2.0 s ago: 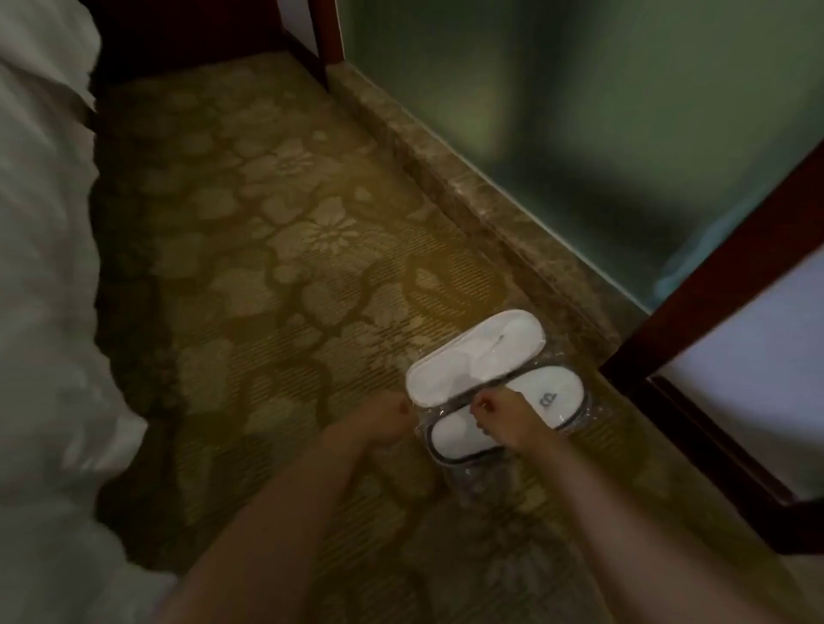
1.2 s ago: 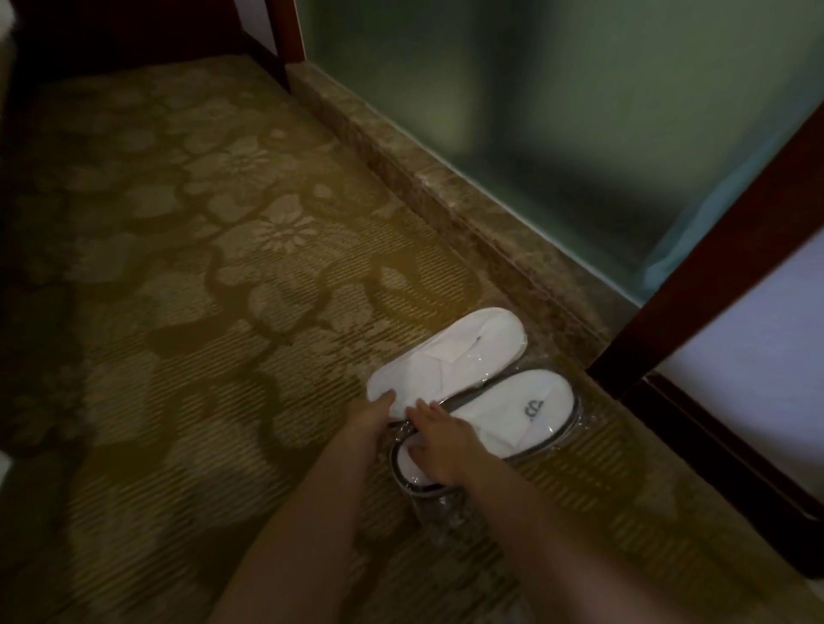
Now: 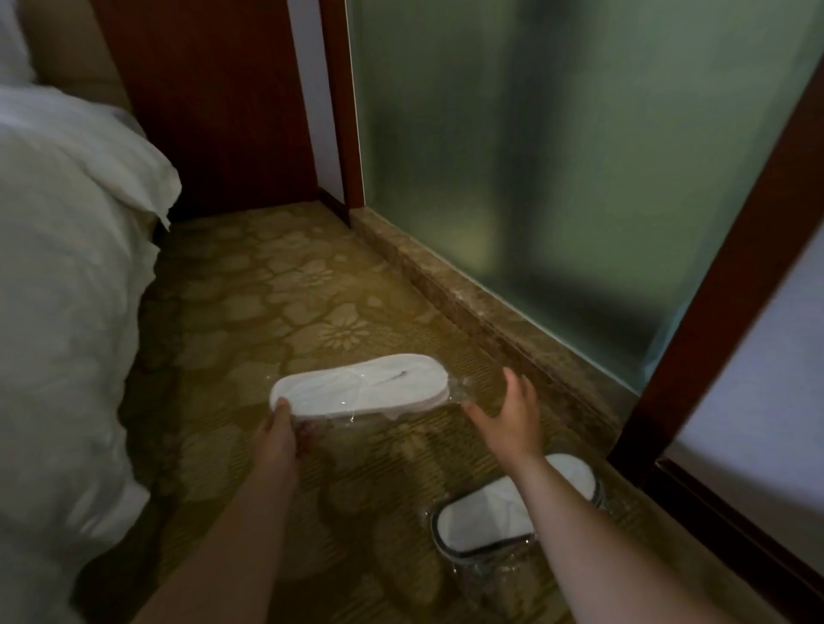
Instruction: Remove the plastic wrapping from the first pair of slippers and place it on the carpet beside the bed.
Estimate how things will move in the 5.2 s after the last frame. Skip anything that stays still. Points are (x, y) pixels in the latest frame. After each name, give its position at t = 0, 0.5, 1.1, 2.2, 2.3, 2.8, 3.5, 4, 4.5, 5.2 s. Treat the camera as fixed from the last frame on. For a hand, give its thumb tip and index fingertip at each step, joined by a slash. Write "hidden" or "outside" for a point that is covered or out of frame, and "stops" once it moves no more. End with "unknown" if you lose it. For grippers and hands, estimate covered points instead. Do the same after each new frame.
white slipper with folded upper: (360, 385) (387, 389) (390, 392) (347, 387) (357, 382) (306, 384) (337, 374) (364, 373) (374, 372) (383, 385)
white slipper with flower logo: hidden hidden (397, 414) hidden hidden (335, 403) (367, 411) (386, 410) (394, 416) hidden
clear plastic wrapper: (366, 390) (390, 396) (390, 401) (346, 401) (353, 398) (330, 391) (341, 385) (383, 386) (383, 381) (390, 391)
left hand: (287, 399)/(292, 408) (295, 391)/(305, 402) (296, 383)/(317, 390) (370, 417)/(349, 407) (376, 413)/(359, 404) (321, 394)/(317, 400) (354, 392)/(346, 394) (365, 387)/(376, 395) (373, 393)/(374, 393) (289, 411)/(296, 409)
right hand: (462, 399)/(504, 364) (486, 391)/(520, 375) (493, 403)/(489, 394) (414, 420)/(431, 434) (414, 431)/(433, 444) (446, 410)/(445, 415) (452, 395)/(445, 387) (437, 379)/(426, 390) (423, 384)/(424, 393) (465, 378)/(460, 383)

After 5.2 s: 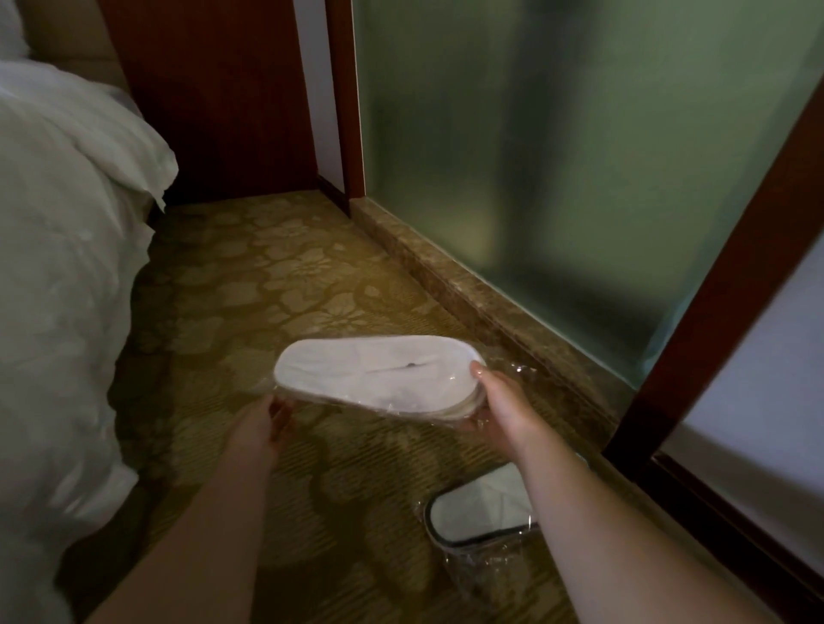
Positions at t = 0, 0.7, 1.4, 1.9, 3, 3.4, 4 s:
white slipper with folded upper: (380, 372) (391, 383) (512, 391) (547, 356) (542, 369) (512, 388) (393, 395)
white slipper with flower logo: hidden hidden (507, 424) (522, 376) (523, 395) (498, 419) (399, 428)
clear plastic wrapper: (386, 378) (390, 389) (307, 392) (385, 420) (409, 431) (500, 398) (500, 398)
left hand: (283, 396)/(291, 394) (292, 376)/(297, 389) (241, 425)/(241, 426) (316, 422)/(320, 417) (416, 437)/(425, 453) (421, 413)/(420, 432) (305, 376)/(323, 378)
right hand: (464, 367)/(458, 371) (480, 374)/(476, 385) (620, 397)/(621, 411) (605, 414)/(614, 419) (614, 417)/(613, 415) (597, 409)/(598, 400) (482, 392)/(480, 392)

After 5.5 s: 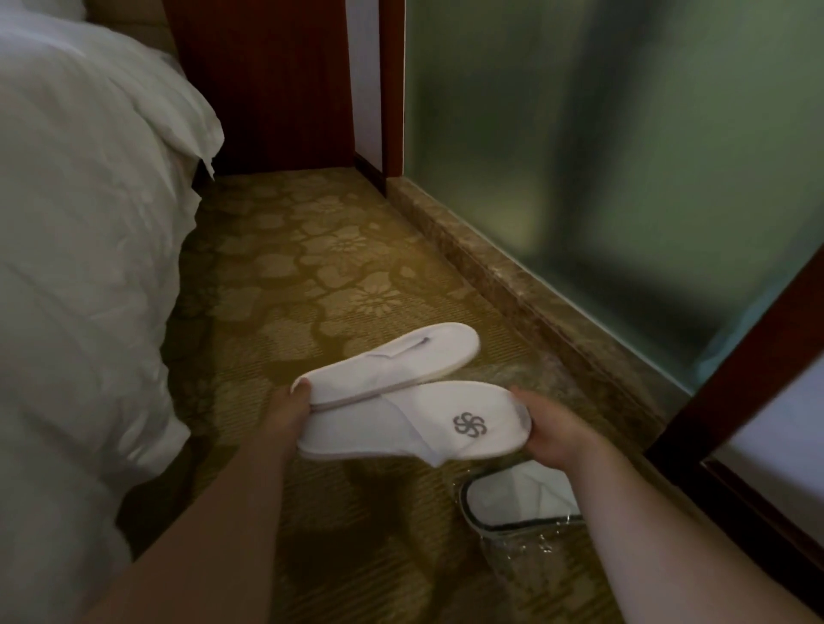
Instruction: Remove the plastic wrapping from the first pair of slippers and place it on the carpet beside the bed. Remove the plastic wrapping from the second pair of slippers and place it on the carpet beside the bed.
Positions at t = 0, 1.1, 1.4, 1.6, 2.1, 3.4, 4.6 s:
white slipper with folded upper: (386, 364) (282, 490) (284, 549) (284, 558) (268, 558) (339, 562) (339, 562)
white slipper with flower logo: (415, 422) (350, 425) (320, 449) (293, 466) (256, 475) (333, 487) (333, 487)
dark-trimmed white slipper: (534, 497) (534, 497) (534, 497) (534, 497) (534, 497) (534, 497) (554, 472)
clear plastic wrapper: (532, 515) (532, 515) (532, 515) (532, 515) (532, 515) (532, 515) (554, 490)
left hand: (304, 375)/(300, 385) (209, 498)/(212, 498) (205, 555)/(208, 555) (194, 587)/(189, 600) (193, 596)/(170, 610) (384, 444)/(369, 450) (504, 456)/(463, 450)
right hand: (506, 389)/(491, 392) (450, 417)/(444, 423) (424, 430)/(413, 425) (396, 429)/(386, 426) (356, 432)/(368, 419) (446, 436)/(442, 423) (580, 472)/(582, 473)

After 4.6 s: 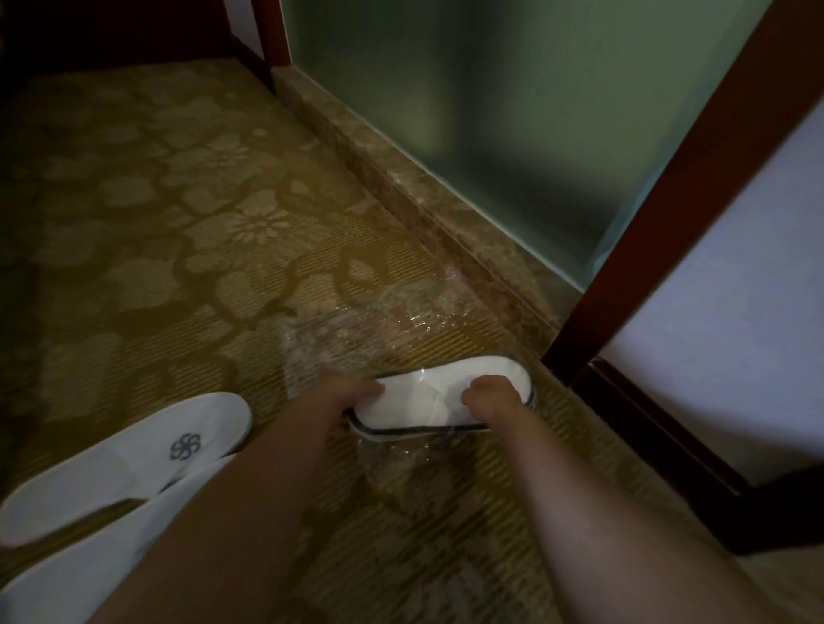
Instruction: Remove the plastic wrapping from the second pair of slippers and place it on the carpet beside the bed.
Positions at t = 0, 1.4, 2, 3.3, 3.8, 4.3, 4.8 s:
dark-trimmed white slipper: (440, 395) (192, 283) (222, 293) (100, 275) (129, 268) (116, 276) (183, 266)
dark-trimmed white slipper: hidden hidden hidden (103, 311) (119, 305) (115, 314) (181, 322)
clear plastic wrapper: (438, 414) (179, 303) (204, 315) (26, 294) (69, 284) (89, 292) (143, 281)
left hand: (385, 386)/(348, 384) (40, 304)/(72, 316) (9, 274)/(110, 314) (134, 273)/(129, 297) (155, 271)/(149, 289) (140, 273)/(140, 293) (187, 283)/(188, 289)
right hand: (468, 391)/(475, 390) (349, 256)/(390, 249) (367, 286)/(373, 292) (193, 330)/(222, 290) (246, 292)/(260, 307) (319, 275)/(319, 295) (298, 317)/(313, 332)

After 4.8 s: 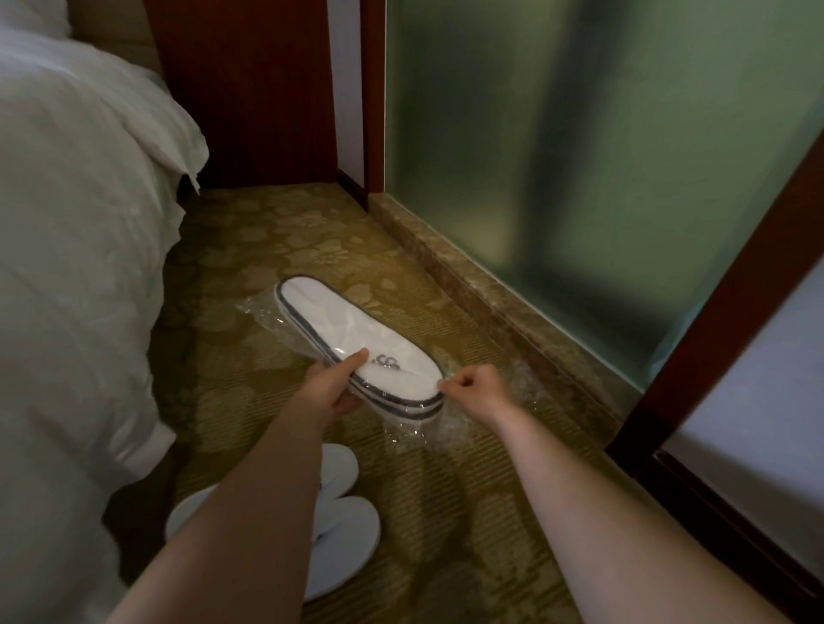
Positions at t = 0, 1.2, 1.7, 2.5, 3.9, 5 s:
dark-trimmed white slipper: (359, 341) (327, 342) (333, 344) (346, 337) (502, 350) (576, 362)
dark-trimmed white slipper: (354, 380) (333, 371) (330, 375) (349, 378) (490, 377) (561, 385)
clear plastic wrapper: (353, 349) (346, 352) (336, 353) (326, 343) (296, 351) (449, 375)
left hand: (370, 353)/(355, 357) (333, 339)/(329, 357) (342, 349)/(335, 361) (328, 338)/(332, 350) (281, 368)/(284, 375) (440, 390)/(448, 390)
right hand: (437, 384)/(451, 395) (471, 370)/(472, 376) (456, 372)/(453, 366) (428, 364)/(425, 363) (596, 370)/(594, 381) (618, 397)/(621, 403)

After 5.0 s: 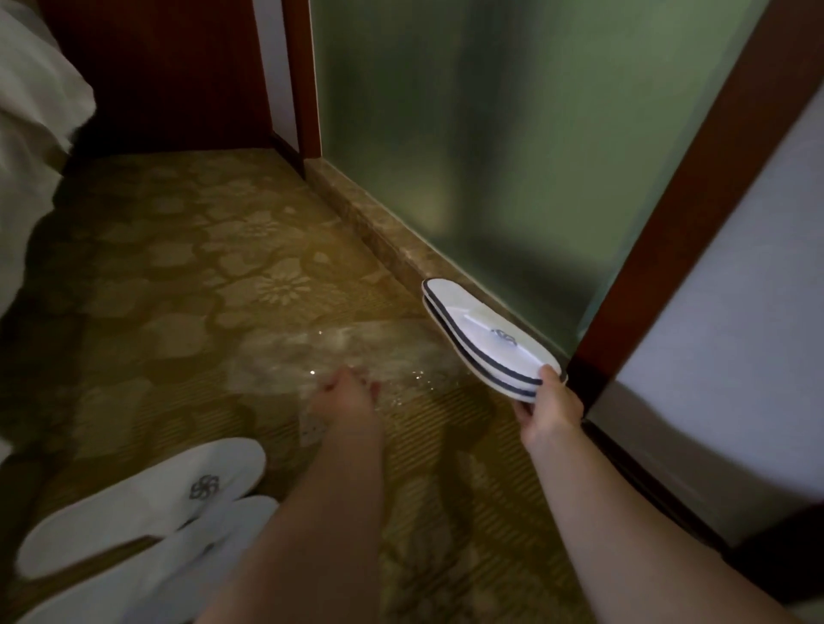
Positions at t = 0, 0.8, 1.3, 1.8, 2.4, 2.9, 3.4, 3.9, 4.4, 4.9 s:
dark-trimmed white slipper: (494, 335) (515, 357) (489, 356) (494, 346) (380, 409) (348, 416) (358, 379) (366, 399) (357, 531) outside
dark-trimmed white slipper: (479, 360) (500, 387) (477, 390) (482, 375) hidden hidden (323, 390) (324, 368) (270, 529) outside
clear plastic wrapper: (341, 358) (408, 472) (415, 470) (414, 485) stops
left hand: (345, 373)/(350, 373) (421, 488)/(421, 480) (454, 474)/(461, 488) (379, 376)/(412, 399) (333, 380)/(329, 407) (357, 336)/(345, 348) (308, 306)/(313, 319) (316, 345)/(318, 351) (244, 463)/(248, 482) outside
right hand: (535, 370)/(541, 376) (558, 391)/(565, 394) (542, 389)/(548, 386) (588, 370)/(581, 378) (483, 327)/(485, 351) (402, 322)/(405, 335) (343, 344)/(366, 351) (370, 354)/(387, 364) (364, 468)/(386, 472) (239, 607)/(320, 590)

